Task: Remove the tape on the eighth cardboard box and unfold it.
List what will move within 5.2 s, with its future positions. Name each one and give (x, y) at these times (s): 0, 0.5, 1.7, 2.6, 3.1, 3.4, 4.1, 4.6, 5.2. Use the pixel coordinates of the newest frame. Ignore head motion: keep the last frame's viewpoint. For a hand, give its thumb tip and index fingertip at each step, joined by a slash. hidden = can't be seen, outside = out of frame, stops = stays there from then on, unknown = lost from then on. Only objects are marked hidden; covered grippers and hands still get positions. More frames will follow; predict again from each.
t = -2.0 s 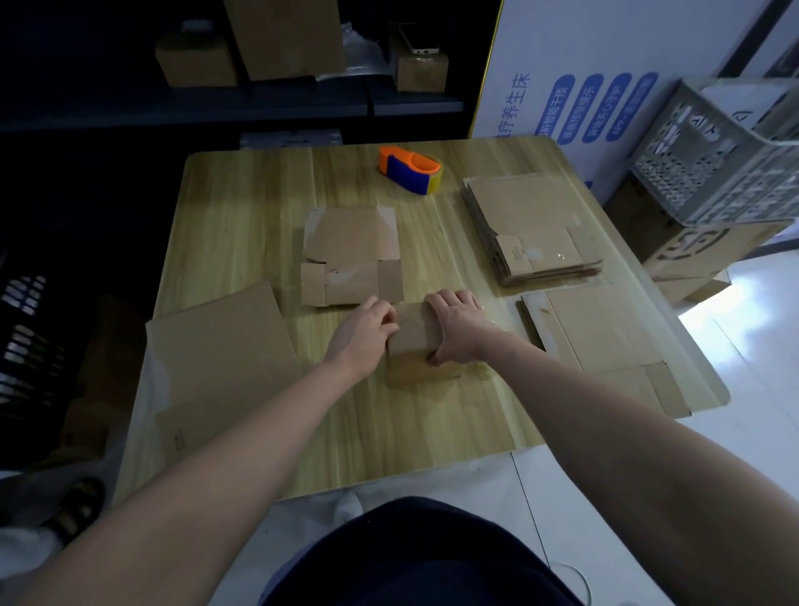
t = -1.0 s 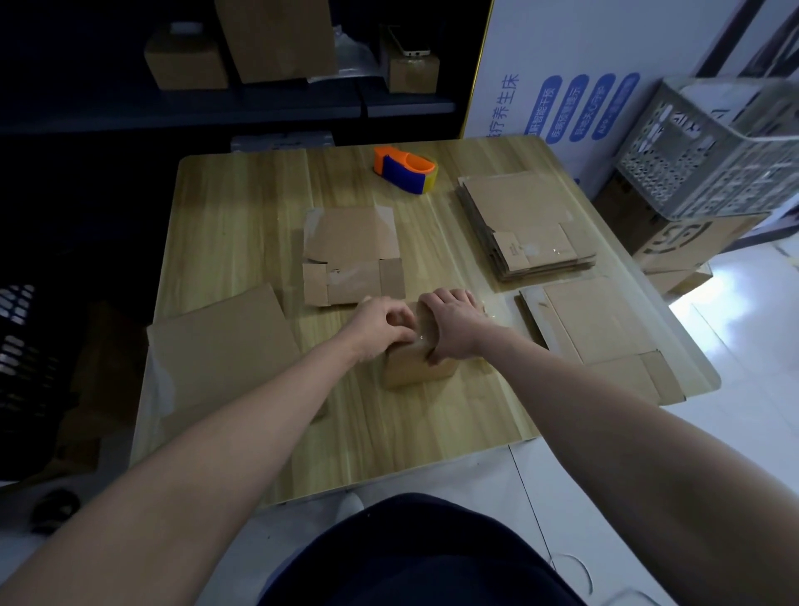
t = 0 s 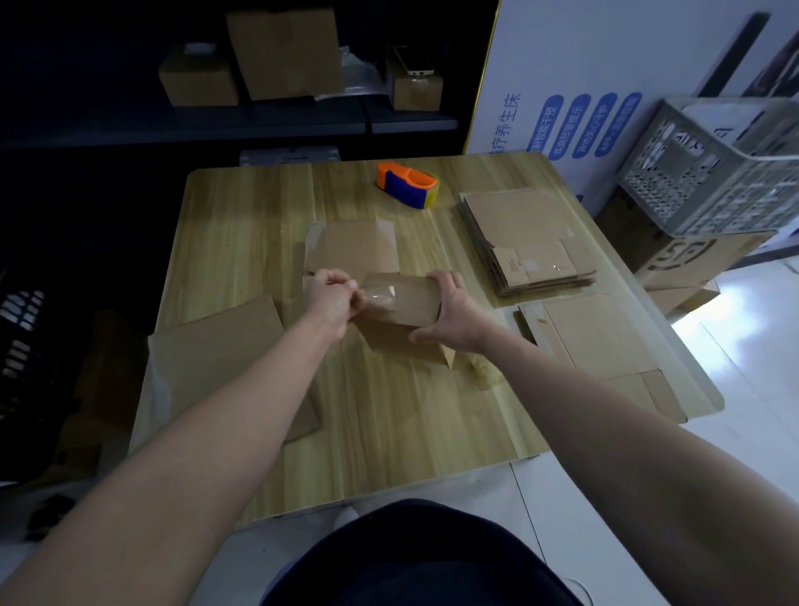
small brown cardboard box: (404, 315) (409, 325) (568, 250) (530, 261) (472, 234) (444, 249) (427, 252) (428, 240) (399, 261)
strip of clear tape: (378, 295) (386, 303) (482, 332) (476, 337) (482, 351) stops
left hand: (354, 287)/(351, 281) (386, 299)/(377, 304) (476, 315)/(482, 318) (468, 334)/(469, 336) (487, 248)/(442, 213) (450, 249)/(407, 219) (403, 250)/(390, 220) (393, 237)/(390, 231) (364, 221)/(384, 235)
right hand: (408, 338)/(426, 275) (409, 347)/(426, 287) (555, 288)/(615, 233) (532, 298)/(568, 240) (467, 279)/(504, 213) (457, 266)/(473, 217) (457, 237)/(452, 236) (431, 241)/(483, 212) (434, 290)/(412, 291)

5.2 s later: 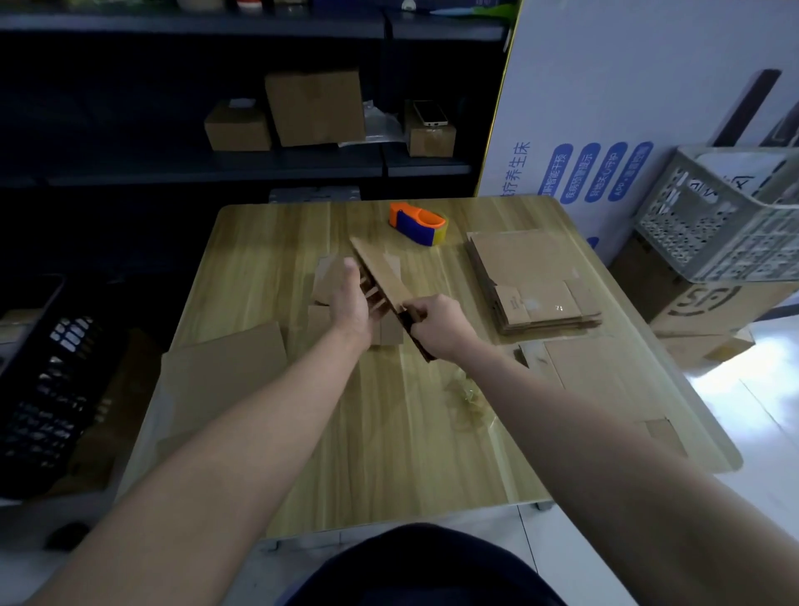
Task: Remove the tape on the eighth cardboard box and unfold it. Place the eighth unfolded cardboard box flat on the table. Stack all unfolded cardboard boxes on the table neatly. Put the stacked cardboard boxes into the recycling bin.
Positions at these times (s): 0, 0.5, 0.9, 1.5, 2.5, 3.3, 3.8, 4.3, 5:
small brown cardboard box: (390, 294) (384, 351) (385, 419) (376, 415) (351, 390) stops
stack of flattened cardboard boxes: (532, 280) (532, 280) (532, 280) (532, 280) (532, 280) (536, 276) (525, 283) (535, 273) (523, 400)
large flattened cardboard box: (602, 394) (602, 394) (602, 394) (602, 394) (602, 394) (602, 394) (602, 394) (602, 394) (623, 400)
left hand: (357, 256)/(378, 269) (348, 331)/(334, 332) (366, 420)/(337, 402) (351, 421)/(326, 392) (559, 358)/(543, 339) (516, 290)/(491, 290) (516, 288)/(482, 293) (521, 272)/(493, 281) (518, 411)/(480, 417)
right hand: (421, 323)/(401, 322) (403, 356)/(428, 340) (402, 414)/(424, 418) (396, 422)/(424, 397) (605, 352)/(618, 345) (596, 291)/(599, 286) (574, 288)/(578, 301) (597, 288)/(591, 295) unknown

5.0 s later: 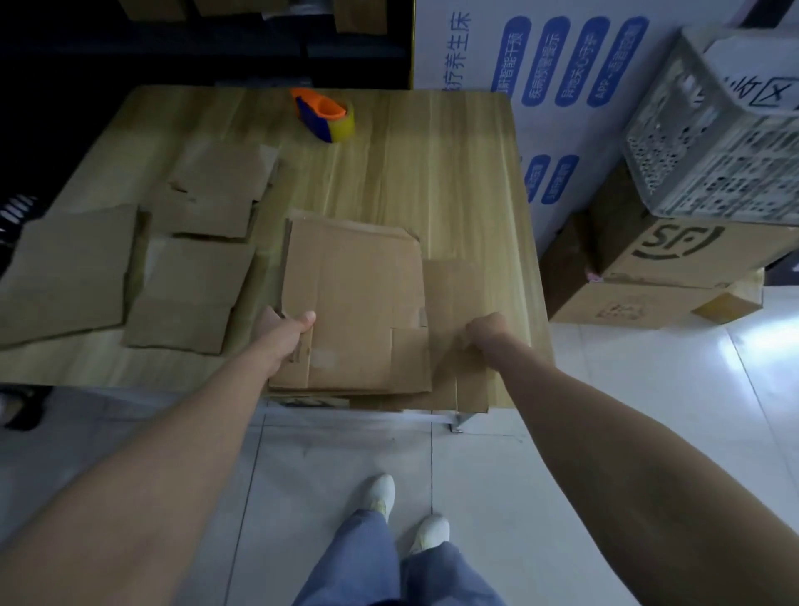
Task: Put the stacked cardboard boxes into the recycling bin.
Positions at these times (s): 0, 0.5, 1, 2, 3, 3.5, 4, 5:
stack of flattened cardboard boxes: (353, 309) (371, 290) (521, 185) outside outside outside outside outside
large flattened cardboard box: (443, 327) (454, 326) (685, 224) outside outside outside outside outside
left hand: (311, 311)/(284, 314) (322, 290)/(309, 289) (467, 181)/(458, 184) outside/(776, 6) outside/(772, 36) outside/(760, 71) outside/(797, 93) outside/(776, 83)

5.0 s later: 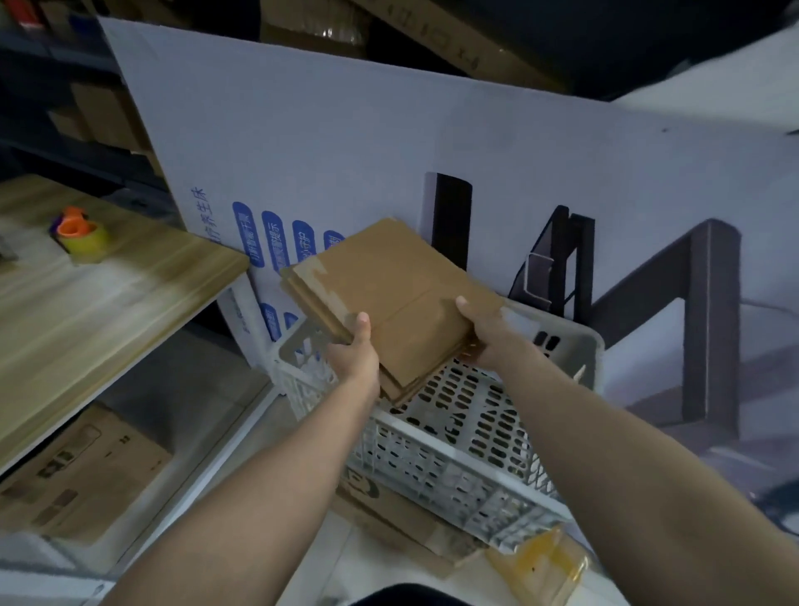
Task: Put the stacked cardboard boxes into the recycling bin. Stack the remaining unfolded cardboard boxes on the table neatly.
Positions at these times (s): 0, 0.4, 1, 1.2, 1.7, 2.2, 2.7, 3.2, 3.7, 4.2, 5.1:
stack of flattened cardboard boxes: (381, 319) (392, 330) (425, 360) (422, 384) (417, 388) (418, 393) (416, 387) (416, 387) (416, 387) hidden hidden
large flattened cardboard box: (397, 300) (408, 316) (434, 352) (429, 377) (422, 385) (422, 391) (421, 379) (421, 379) (421, 379) hidden hidden
left hand: (359, 313)/(344, 337) (345, 310)/(312, 337) (395, 328)/(368, 328) (394, 350)/(364, 348) (392, 364)/(369, 348) (392, 374)/(378, 363) (412, 332)/(413, 322) (393, 182)/(402, 156) (44, 177)/(39, 106) outside outside
right hand: (451, 298)/(462, 314) (465, 313)/(476, 311) (484, 340)/(499, 354) (483, 373)/(492, 378) (468, 391)/(477, 399) (474, 397)/(476, 401) (477, 345)/(482, 342) (437, 193)/(450, 156) (144, 147)/(144, 80) outside outside

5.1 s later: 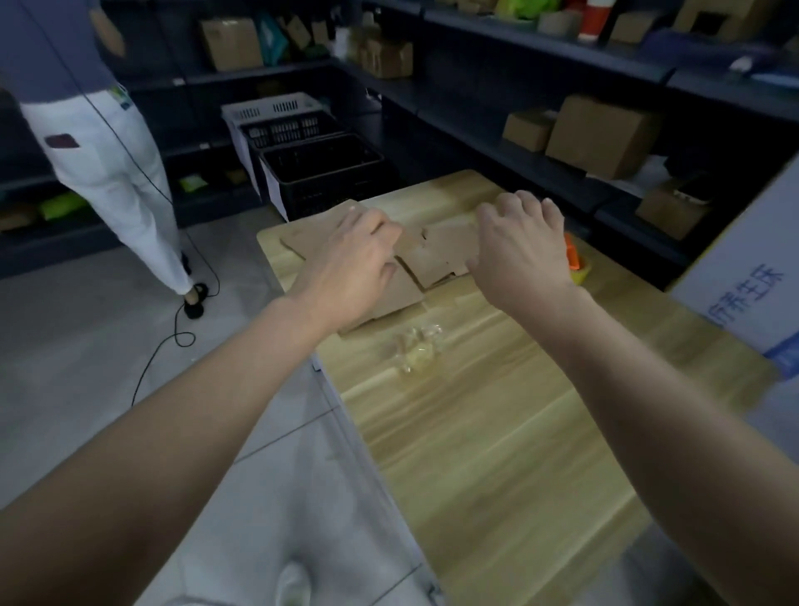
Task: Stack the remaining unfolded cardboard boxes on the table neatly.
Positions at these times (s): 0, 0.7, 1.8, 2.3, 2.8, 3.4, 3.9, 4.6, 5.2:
small brown cardboard box: (387, 296) (387, 296) (387, 296) (387, 296) (387, 296) (387, 296) (387, 296) (373, 302) (412, 257)
large flattened cardboard box: (322, 234) (322, 234) (344, 240) (370, 197) (386, 219) (384, 208) (365, 208) (343, 235) (348, 208)
small flattened cardboard box with torn flap: (439, 250) (439, 250) (439, 250) (439, 250) (447, 255) (451, 243) (394, 259) (371, 289) (399, 251)
left hand: (392, 258)/(396, 226) (312, 205)/(314, 191) (324, 230)/(317, 227) (351, 184)/(352, 180) (371, 203)/(367, 199) (368, 194)/(367, 192) (348, 189)/(355, 189) (331, 214)/(335, 213) (329, 193)/(333, 193)
right hand: (480, 246)/(489, 213) (372, 203)/(385, 192) (369, 232)/(384, 232) (421, 231)/(442, 235) (447, 251)/(469, 279) (458, 242)/(468, 258) (407, 262)/(415, 275) (399, 291)/(396, 310) (403, 264)/(422, 271)

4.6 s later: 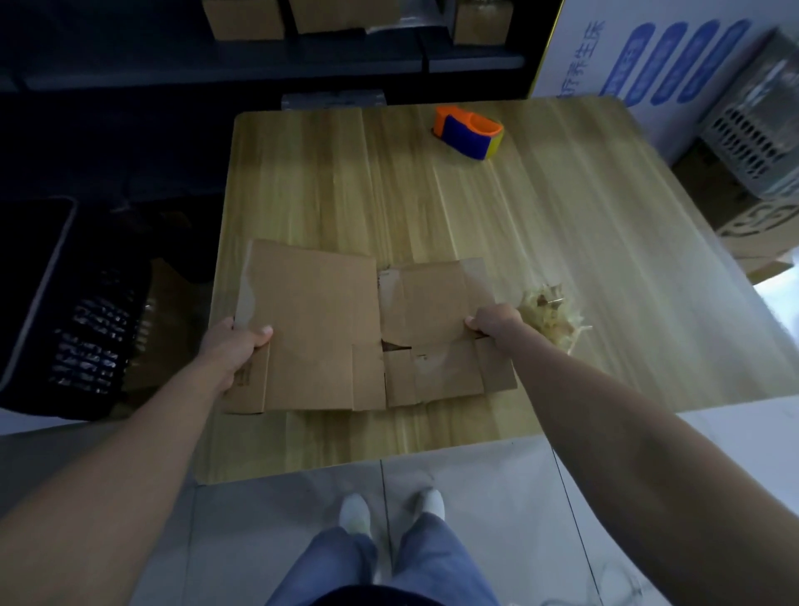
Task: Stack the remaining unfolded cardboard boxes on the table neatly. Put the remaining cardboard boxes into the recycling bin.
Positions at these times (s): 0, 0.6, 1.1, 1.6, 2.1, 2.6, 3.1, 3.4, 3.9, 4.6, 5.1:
small brown cardboard box: (447, 340) (446, 257) (442, 256) (446, 259) hidden hidden hidden hidden hidden hidden hidden
large flattened cardboard box: (308, 329) (298, 294) (293, 284) (293, 267) (407, 206) (675, 197) outside outside outside outside outside
small flattened cardboard box with torn flap: (446, 331) (444, 264) (442, 263) (444, 266) (556, 239) outside outside outside outside outside outside
left hand: (271, 327)/(250, 321) (257, 306)/(240, 301) (251, 299)/(235, 287) (247, 275)/(233, 263) (364, 210)/(354, 199) (638, 192)/(621, 180) outside outside outside outside outside
right hand: (478, 299)/(480, 316) (473, 271)/(477, 258) (470, 267)/(479, 252) (475, 256)/(485, 246) (591, 228)/(597, 227) outside outside outside outside outside outside

